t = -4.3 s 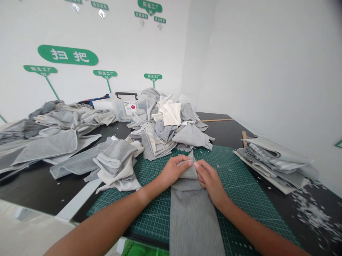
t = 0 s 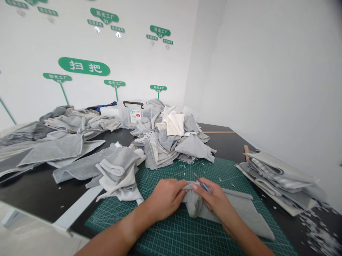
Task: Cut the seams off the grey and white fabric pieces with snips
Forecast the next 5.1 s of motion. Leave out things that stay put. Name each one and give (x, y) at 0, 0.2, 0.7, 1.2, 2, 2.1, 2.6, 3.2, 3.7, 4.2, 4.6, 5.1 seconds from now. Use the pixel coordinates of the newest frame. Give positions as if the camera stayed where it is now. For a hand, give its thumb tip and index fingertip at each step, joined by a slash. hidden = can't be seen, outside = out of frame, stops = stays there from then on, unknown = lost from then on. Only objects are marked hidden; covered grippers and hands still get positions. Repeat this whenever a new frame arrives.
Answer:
long grey fabric strip: (220, 208) (225, 207) (219, 206) (219, 206) (218, 207) (216, 208) (216, 209) (215, 209) (215, 208) (201, 198) (204, 191) (200, 192)
blue-handled thread snips: (203, 185) (205, 183) (207, 180) (207, 181) (206, 183) (206, 183) (208, 189) (207, 188) (197, 192) (207, 194) (219, 173) (222, 179)
left hand: (187, 189)/(187, 193) (182, 185)/(184, 189) (179, 183)/(180, 186) (177, 181)/(178, 185) (180, 181)/(190, 174) (181, 183)/(192, 178) (190, 189)/(191, 192) (189, 187)/(192, 188) (182, 173)/(183, 175) (169, 160)/(170, 162) (163, 156)/(163, 157) (161, 156)/(162, 158)
right hand: (193, 184)/(195, 189) (194, 183)/(195, 187) (198, 182)/(198, 186) (198, 180)/(198, 185) (196, 183)/(198, 188) (196, 184)/(197, 188) (195, 187)/(193, 188) (195, 187)/(194, 187) (190, 193)/(189, 201) (199, 196)/(206, 205) (217, 175)/(219, 185) (214, 179)/(217, 186)

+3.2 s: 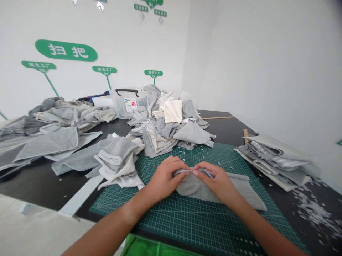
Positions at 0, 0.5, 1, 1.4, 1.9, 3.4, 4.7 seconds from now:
long grey fabric strip: (215, 191) (214, 190) (200, 182) (203, 175) (200, 176) (190, 170) (191, 168)
blue-handled thread snips: (207, 172) (196, 176) (207, 177) (219, 157) (222, 162) (247, 156) (248, 151)
left hand: (188, 172)/(192, 172) (181, 159)/(182, 161) (167, 146)/(168, 149) (160, 143)/(161, 144) (158, 143)/(159, 145) (131, 138)/(131, 138) (145, 139)/(147, 139)
right hand: (195, 171)/(193, 172) (190, 177)/(188, 185) (198, 179)/(205, 187) (217, 159)/(218, 168) (214, 163)/(216, 170) (234, 162)/(235, 160) (235, 149)/(248, 160)

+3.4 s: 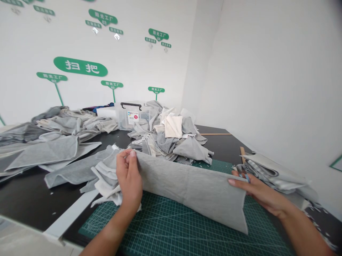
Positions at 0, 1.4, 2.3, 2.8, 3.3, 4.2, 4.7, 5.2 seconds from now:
long grey fabric strip: (190, 188) (190, 186) (195, 195) (189, 201) (189, 202) (189, 202) (187, 197) (198, 177)
blue-handled thread snips: (243, 176) (244, 170) (231, 175) (213, 202) (210, 201) (210, 201) (216, 192) (273, 168)
left hand: (134, 153)/(135, 152) (148, 154)/(149, 154) (176, 172)/(180, 175) (191, 200)/(199, 199) (189, 194)/(186, 194) (188, 193)/(189, 193) (179, 178)/(183, 174) (154, 152)/(156, 151)
right hand: (232, 181)/(233, 180) (232, 168)/(245, 180) (217, 173)/(219, 179) (199, 199)/(199, 206) (197, 195)/(196, 197) (196, 196)/(194, 195) (203, 186)/(201, 187) (252, 158)/(255, 156)

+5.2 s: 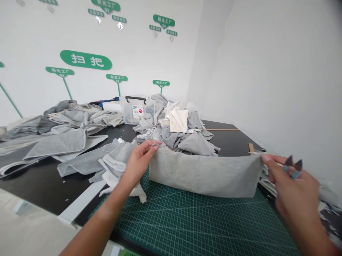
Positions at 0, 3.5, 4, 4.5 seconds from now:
long grey fabric strip: (204, 174) (60, 141) stops
wide grey fabric piece: (119, 158) (117, 162) (119, 152) (215, 198)
left hand: (159, 146)/(161, 146) (120, 171)/(127, 160) (132, 109)/(138, 110) (214, 147)/(211, 151)

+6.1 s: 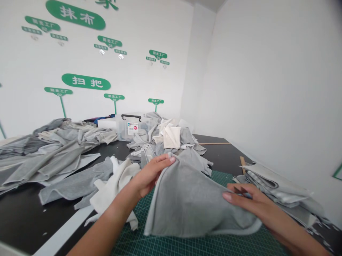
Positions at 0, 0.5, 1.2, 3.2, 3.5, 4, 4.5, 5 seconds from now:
blue-handled thread snips: (242, 194) (216, 189) (192, 184) (223, 197) (228, 194) (229, 191) (227, 188) (225, 193)
wide grey fabric piece: (192, 201) (186, 225) (186, 234) (177, 237) (182, 240) (188, 236) (187, 234) (187, 233)
left hand: (174, 159)/(174, 165) (174, 180)/(170, 189) (184, 188)/(183, 193) (156, 181)/(159, 179) (214, 195)/(212, 189) (210, 194)/(211, 195) (207, 190)/(210, 190) (207, 189)/(210, 191)

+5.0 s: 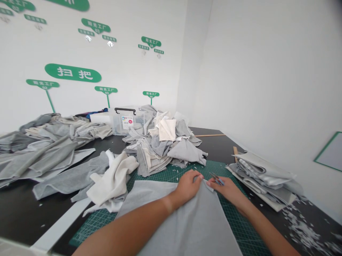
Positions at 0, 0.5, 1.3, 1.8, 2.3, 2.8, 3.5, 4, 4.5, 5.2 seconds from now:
wide grey fabric piece: (182, 217) (182, 219) (182, 222) (182, 223) (181, 229) (182, 237) (181, 236) (181, 236) (182, 234) (184, 232)

